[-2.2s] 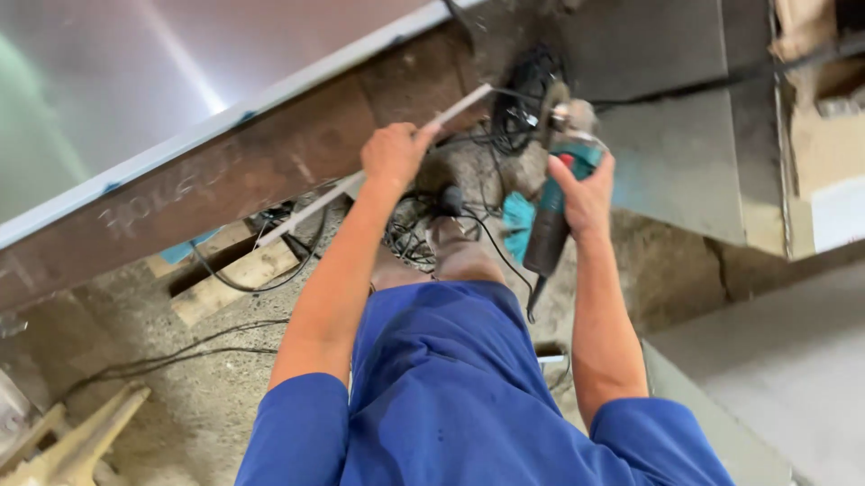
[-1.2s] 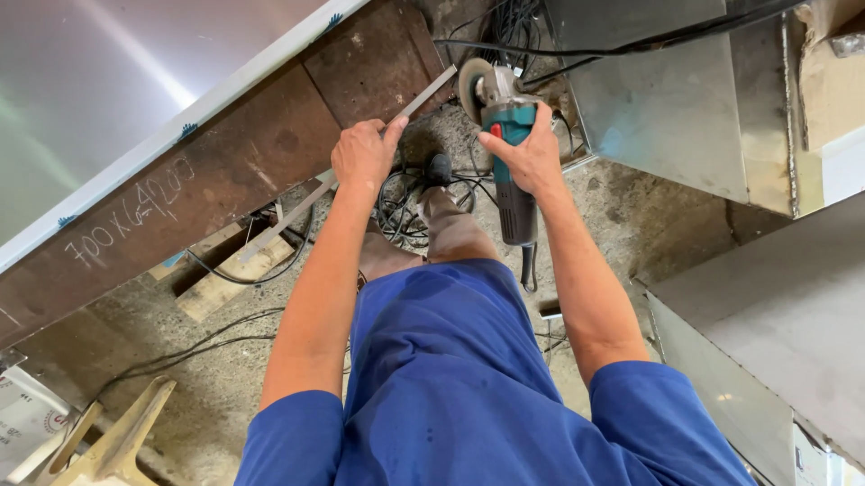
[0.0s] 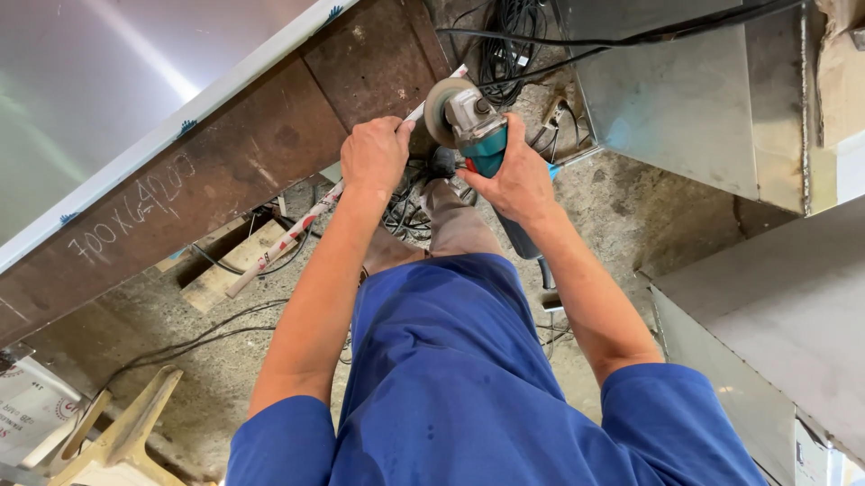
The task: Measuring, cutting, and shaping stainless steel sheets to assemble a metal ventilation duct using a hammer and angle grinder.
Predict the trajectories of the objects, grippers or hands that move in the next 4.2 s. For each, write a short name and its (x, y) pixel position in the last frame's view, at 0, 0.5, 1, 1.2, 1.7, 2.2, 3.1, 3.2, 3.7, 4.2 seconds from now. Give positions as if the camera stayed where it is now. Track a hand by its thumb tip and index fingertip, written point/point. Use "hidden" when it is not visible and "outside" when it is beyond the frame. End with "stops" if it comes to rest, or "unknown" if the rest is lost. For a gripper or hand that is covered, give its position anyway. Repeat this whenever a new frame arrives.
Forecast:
teal angle grinder: (487, 154) (533, 116) (520, 141) (524, 144) (500, 141) (491, 147) (541, 99) (544, 108) (479, 158) (520, 120)
long narrow steel strip: (347, 180) (348, 176) (346, 171) (346, 176) (359, 171) (357, 162) (355, 159) (359, 158) (371, 165) (365, 170)
left hand: (411, 122)/(402, 126) (408, 125)/(403, 127) (404, 123)/(394, 122) (402, 125)/(393, 124) (399, 139)/(400, 129) (393, 137)/(390, 120) (388, 143)/(388, 123) (389, 137)/(391, 132) (395, 140)/(386, 158) (390, 136)/(383, 160)
right hand: (461, 173)/(512, 111) (500, 118)/(558, 71) (494, 138)/(535, 97) (495, 145)/(546, 101) (470, 155)/(523, 96) (465, 164)/(514, 104) (512, 106)/(571, 57) (512, 114)/(572, 66) (457, 186)/(499, 118) (493, 136)/(541, 80)

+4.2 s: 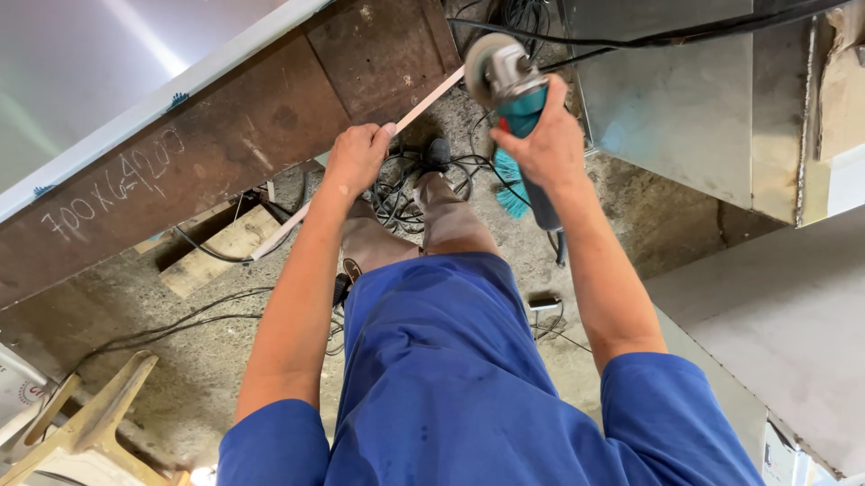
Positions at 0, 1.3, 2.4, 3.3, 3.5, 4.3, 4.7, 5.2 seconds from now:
teal angle grinder: (522, 119) (543, 135) (545, 129) (535, 125) (520, 130) (519, 127) (498, 141) (489, 168)
long narrow steel strip: (362, 159) (353, 142) (351, 143) (356, 148) (354, 156) (366, 163) (370, 171) (349, 153)
left hand: (390, 126)/(381, 151) (392, 130)/(370, 136) (394, 130)/(379, 130) (392, 132)/(383, 126) (394, 126)/(386, 131) (397, 134)/(397, 146) (398, 142)/(399, 167) (368, 132)/(366, 132)
right hand: (494, 133)/(544, 80) (520, 127)/(553, 94) (513, 131)/(574, 89) (506, 133)/(563, 87) (493, 143)/(554, 91) (490, 143)/(550, 89) (470, 162)/(518, 101) (470, 161)/(478, 127)

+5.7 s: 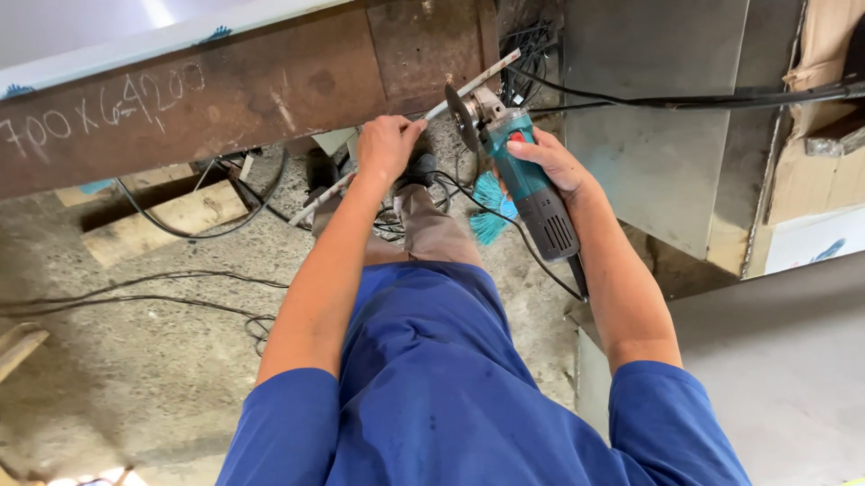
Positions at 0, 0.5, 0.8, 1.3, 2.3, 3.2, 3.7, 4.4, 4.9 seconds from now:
teal angle grinder: (520, 165) (521, 163) (519, 163) (519, 158) (520, 152) stops
right hand: (511, 147)/(498, 143) (508, 142)/(500, 140) (506, 142)/(499, 139) (504, 135)/(497, 133) (505, 130)/(498, 127) (505, 129)/(499, 126) (507, 128)/(497, 126) stops

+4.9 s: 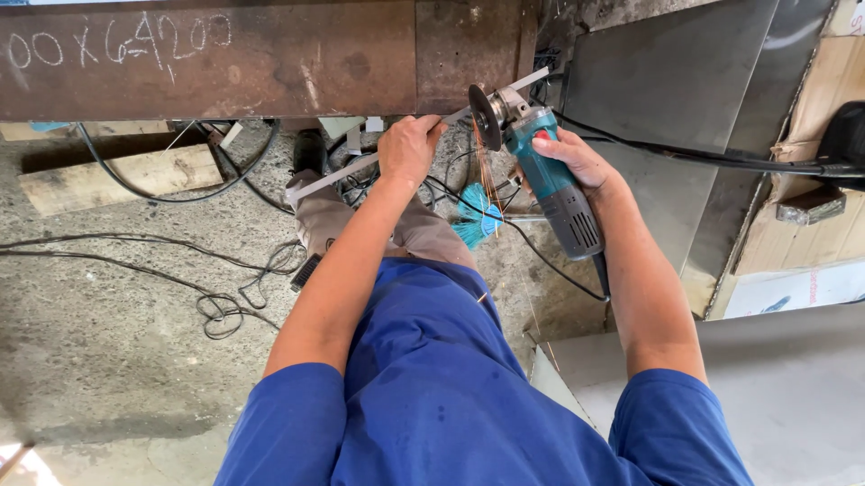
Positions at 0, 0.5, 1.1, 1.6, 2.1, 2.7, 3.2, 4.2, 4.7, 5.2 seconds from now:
teal angle grinder: (543, 167) (541, 164) (564, 172) (572, 176) (568, 172) (566, 183) (566, 184) (576, 183) (572, 194) (558, 183)
long narrow steel strip: (419, 134) (417, 133) (382, 117) (374, 110) (356, 123) (289, 81) (272, 123) (211, 14) stops
short narrow steel strip: hidden hidden hidden hidden hidden outside (386, 34) (386, 34) (398, 24) (502, 104)
left hand: (444, 125)/(437, 123) (444, 124)/(437, 123) (427, 105)/(418, 106) (412, 97)/(401, 97) (399, 111)/(394, 127) (354, 29)/outside (351, 91)/(358, 87) (351, 44)/(364, 9) (400, 63)/(408, 61) (488, 108)/(482, 107)
right hand: (536, 143)/(522, 145) (534, 138)/(521, 139) (575, 150)/(544, 147) (585, 175)/(556, 153) (591, 162)/(556, 148) (587, 174)/(555, 162) (587, 176)/(556, 163) (597, 185)/(568, 165) (588, 191)/(567, 172) (552, 164)/(581, 155)

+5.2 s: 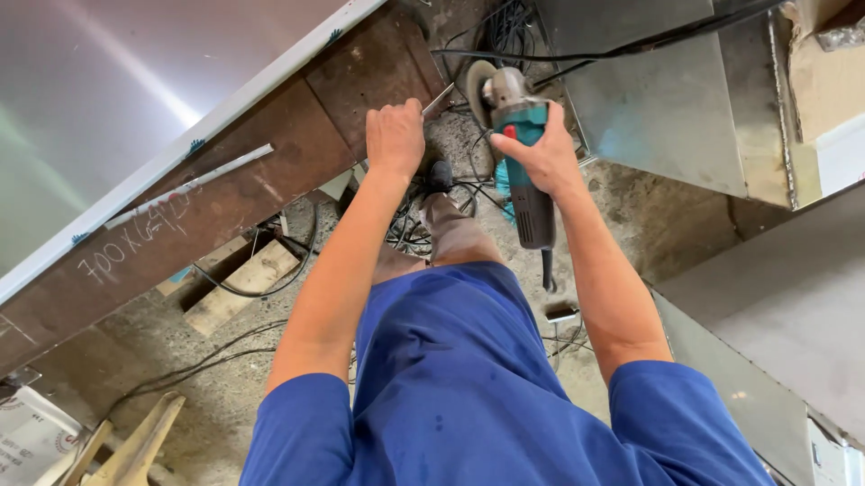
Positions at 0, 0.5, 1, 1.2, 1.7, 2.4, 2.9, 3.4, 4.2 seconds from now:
teal angle grinder: (522, 149) (513, 145) (517, 150) (512, 148) (504, 152) (512, 151) (504, 150) (504, 148) (803, 183)
short narrow steel strip: (430, 107) (434, 118) (433, 119) (434, 118) (434, 123) (431, 118) (433, 119) (431, 119) (440, 143)
left hand: (421, 118)/(416, 119) (426, 127)/(424, 125) (434, 132)/(424, 125) (433, 132)/(427, 126) (430, 132)/(428, 127) (427, 132)/(427, 132) (431, 130)/(429, 125) (427, 133)/(430, 134) (436, 140)/(445, 143)
right hand: (499, 137)/(534, 105) (484, 136)/(522, 103) (491, 140)/(526, 110) (482, 141)/(519, 109) (478, 145)/(516, 108) (485, 146)/(526, 112) (476, 142)/(513, 106) (476, 142)/(516, 105) (845, 185)/(779, 144)

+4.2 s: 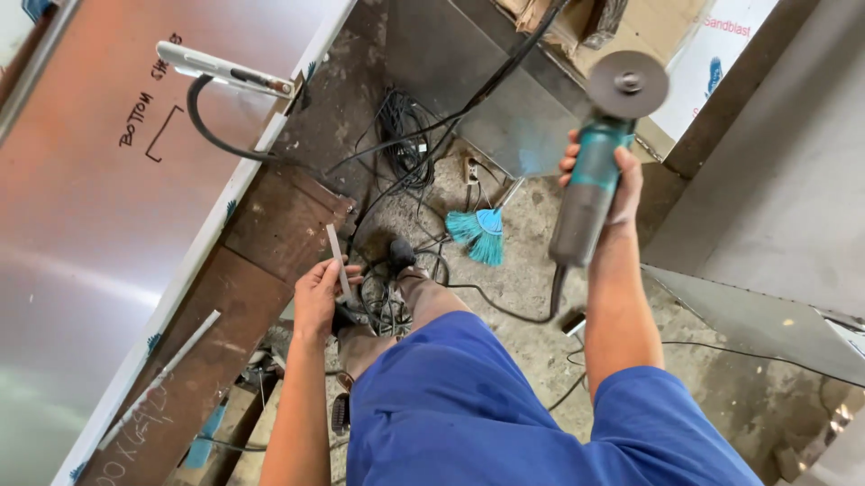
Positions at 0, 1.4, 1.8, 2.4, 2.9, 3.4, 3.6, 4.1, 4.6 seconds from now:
teal angle grinder: (601, 157) (560, 10) hidden hidden hidden hidden hidden hidden hidden
short narrow steel strip: (339, 263) (351, 297) (347, 471) outside outside outside outside outside outside
left hand: (335, 263)/(347, 259) (347, 304)/(353, 298) (346, 478)/(351, 467) outside outside outside outside outside outside
right hand: (621, 148)/(573, 136) (416, 32)/(413, 13) unknown

